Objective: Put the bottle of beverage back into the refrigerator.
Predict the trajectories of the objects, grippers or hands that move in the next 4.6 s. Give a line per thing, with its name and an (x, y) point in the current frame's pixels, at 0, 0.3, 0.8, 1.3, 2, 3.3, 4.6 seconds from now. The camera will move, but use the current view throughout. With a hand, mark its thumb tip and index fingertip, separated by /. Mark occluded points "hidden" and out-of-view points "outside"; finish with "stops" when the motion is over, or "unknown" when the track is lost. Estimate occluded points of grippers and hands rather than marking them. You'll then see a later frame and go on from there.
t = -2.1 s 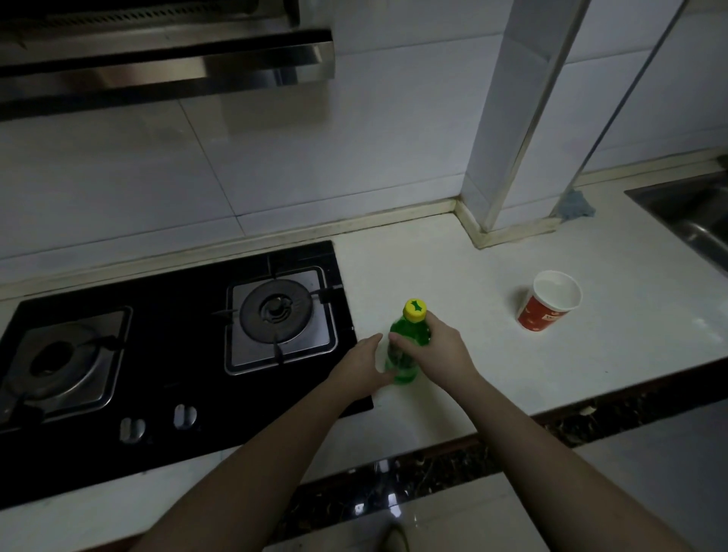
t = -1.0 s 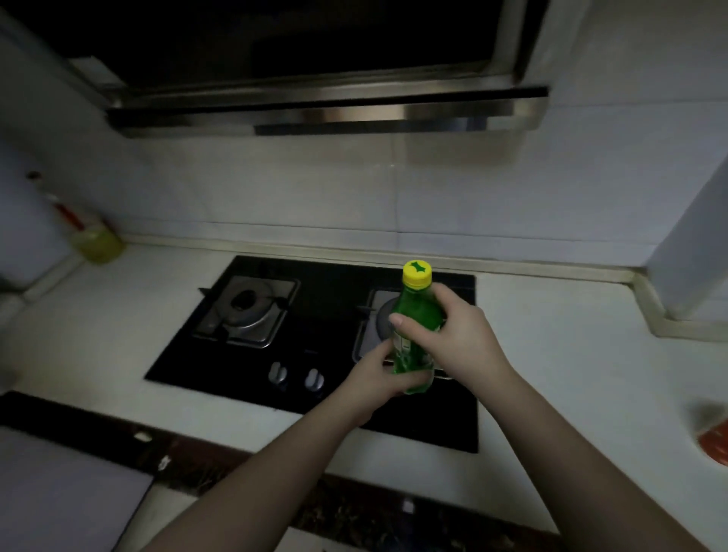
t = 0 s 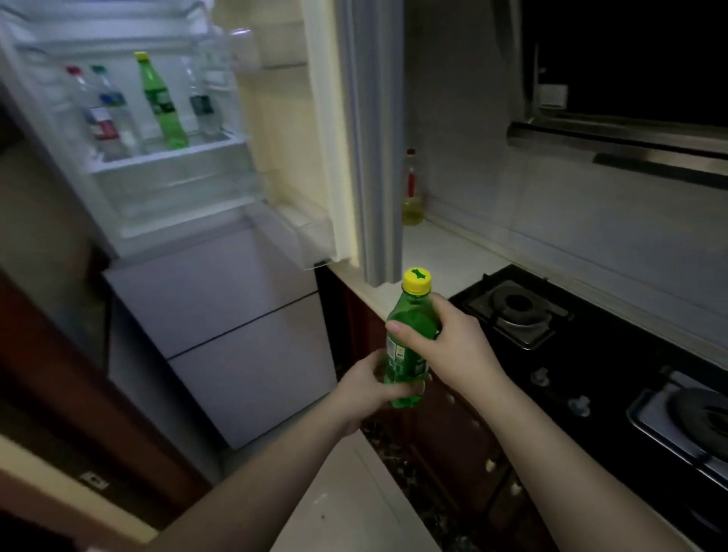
green soda bottle with yellow cap: (409, 339) (329, 309) (259, 239) (239, 213) (246, 198) (156, 138) (123, 107)
left hand: (423, 390)/(410, 359) (352, 355)/(342, 331) (285, 273)/(270, 261) (264, 248)/(252, 243) (270, 228)/(263, 223) (177, 166)/(169, 162) (143, 128)/(137, 129)
right hand: (388, 325)/(404, 304) (302, 293)/(321, 271) (229, 221)/(243, 214) (210, 194)/(221, 178) (223, 176)/(236, 167) (136, 121)/(146, 101) (105, 86)/(115, 76)

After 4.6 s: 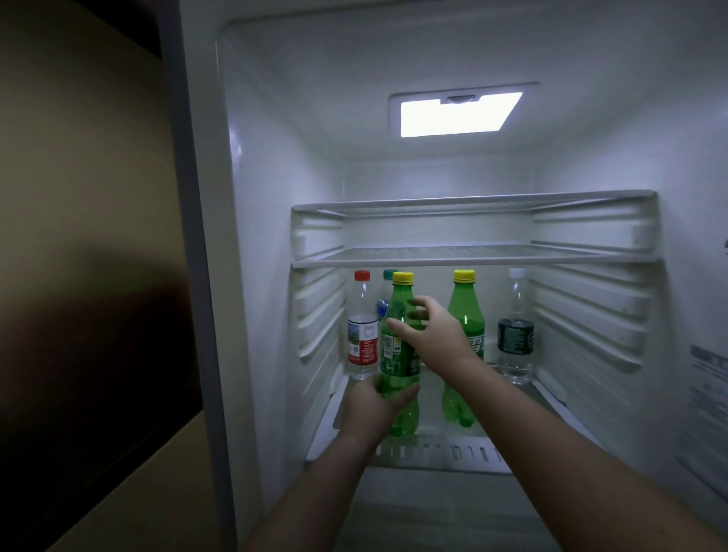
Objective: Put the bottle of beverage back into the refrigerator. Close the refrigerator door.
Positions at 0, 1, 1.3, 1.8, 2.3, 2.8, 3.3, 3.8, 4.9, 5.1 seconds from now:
green soda bottle with yellow cap: (399, 354) (404, 339) (402, 348) stops
left hand: (415, 389)/(406, 382) (430, 397)/(401, 388) (411, 414)/(395, 401) (391, 484)/(375, 448) outside unknown
right hand: (388, 319)/(408, 298) (416, 347)/(436, 327) (435, 378)/(447, 357) (432, 463)/(443, 428) outside unknown

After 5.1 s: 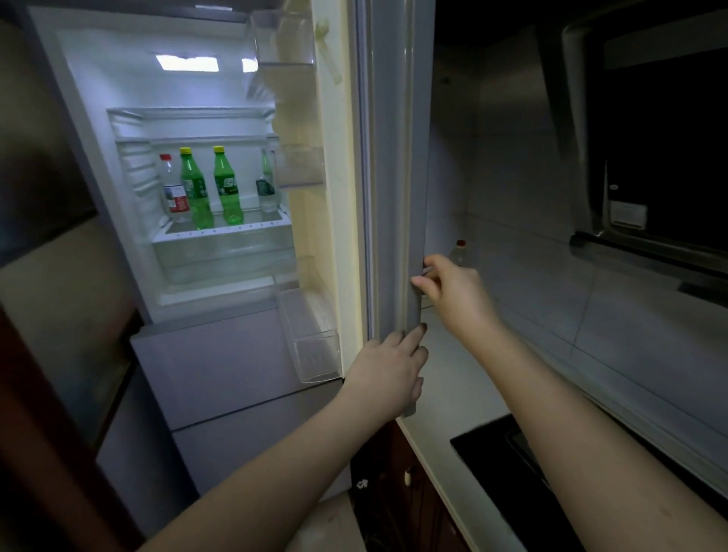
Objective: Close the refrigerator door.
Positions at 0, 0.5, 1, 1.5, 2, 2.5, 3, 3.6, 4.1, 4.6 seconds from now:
upper refrigerator door: (347, 193) (280, 193) (244, 188) (218, 183) (213, 180) (211, 170) (214, 170) (214, 165) (190, 175) (190, 175)
left hand: (423, 374)/(424, 342) (346, 400)/(348, 352) (243, 397)/(240, 353) (174, 352)/(166, 313) (157, 334)/(142, 294) (168, 296)/(153, 260) (169, 284)/(158, 252) (172, 275)/(160, 250) (173, 289)/(162, 267) (179, 322)/(174, 300)
right hand: (414, 276)/(422, 264) (339, 287)/(335, 276) (245, 306)/(231, 286) (199, 308)/(176, 282) (185, 288)/(186, 273) (192, 281)/(188, 257) (197, 281)/(190, 252) (191, 272)/(191, 250) (190, 283)/(193, 263) (199, 322)/(209, 296)

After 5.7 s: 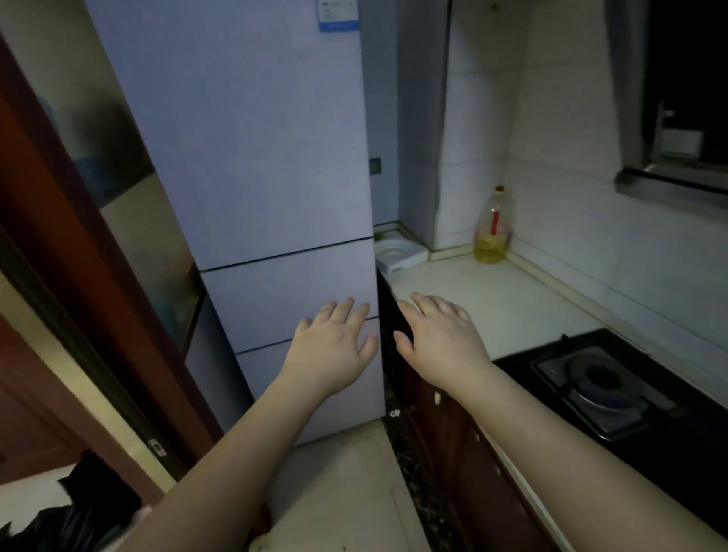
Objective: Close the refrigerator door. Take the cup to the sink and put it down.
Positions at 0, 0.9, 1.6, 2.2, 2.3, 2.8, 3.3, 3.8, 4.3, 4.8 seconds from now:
left hand: (376, 328)/(366, 296) outside unknown
right hand: (398, 329)/(400, 295) outside unknown

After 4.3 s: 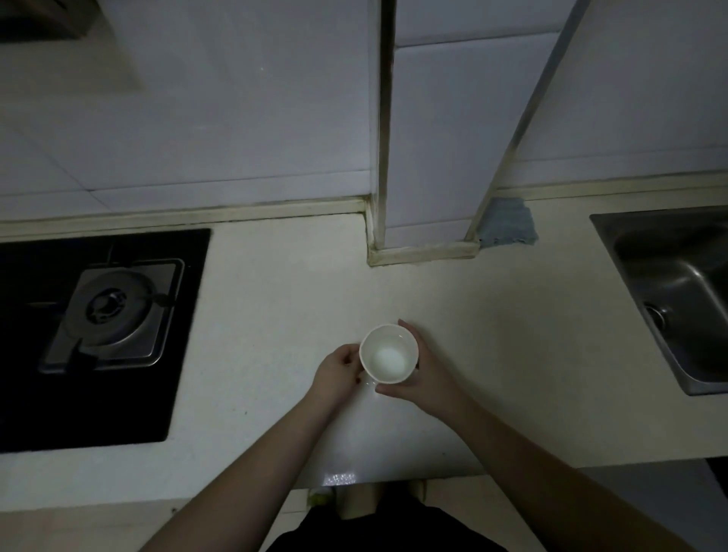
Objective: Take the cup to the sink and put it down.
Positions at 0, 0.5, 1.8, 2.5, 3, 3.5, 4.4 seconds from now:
red paper cup: (389, 355) (389, 356) (433, 327) (561, 306) outside outside outside
left hand: (367, 355)/(371, 353) (363, 356)/(370, 350) (413, 327)/(430, 343) (538, 295)/(541, 326) outside outside outside
right hand: (377, 392)/(399, 328) (372, 386)/(392, 335) (427, 366)/(444, 302) (560, 331)/(599, 269) outside outside outside

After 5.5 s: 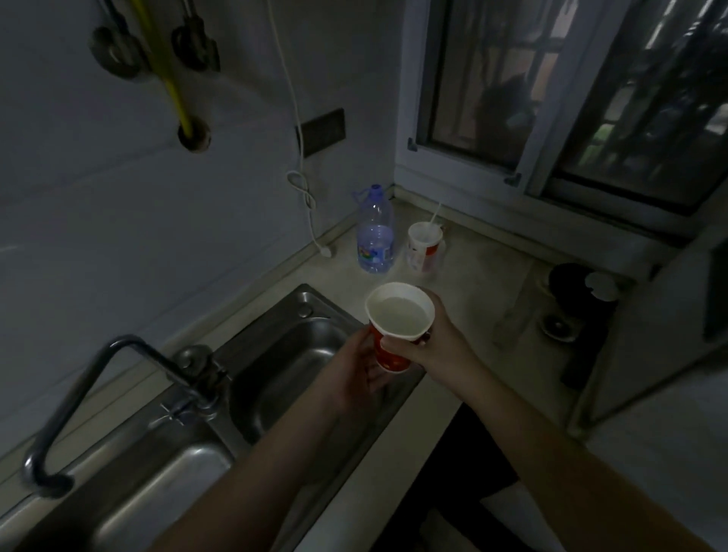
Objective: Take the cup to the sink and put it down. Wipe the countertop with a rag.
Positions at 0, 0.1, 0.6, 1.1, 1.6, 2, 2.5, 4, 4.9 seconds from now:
red paper cup: (398, 324) (401, 312) (397, 299) (390, 302) (395, 307) (395, 307) (395, 307) hidden hidden
left hand: (377, 327)/(395, 339) (380, 314)/(399, 323) (387, 301)/(407, 302) (378, 296)/(384, 298) (376, 308)/(382, 306) (365, 313)/(379, 315) (358, 361)/(350, 350) outside unknown
right hand: (385, 343)/(407, 293) (390, 329)/(408, 282) (392, 312)/(402, 278) (386, 315)/(393, 285) (392, 323)/(398, 290) (404, 320)/(424, 293) (386, 363)/(386, 341) outside outside

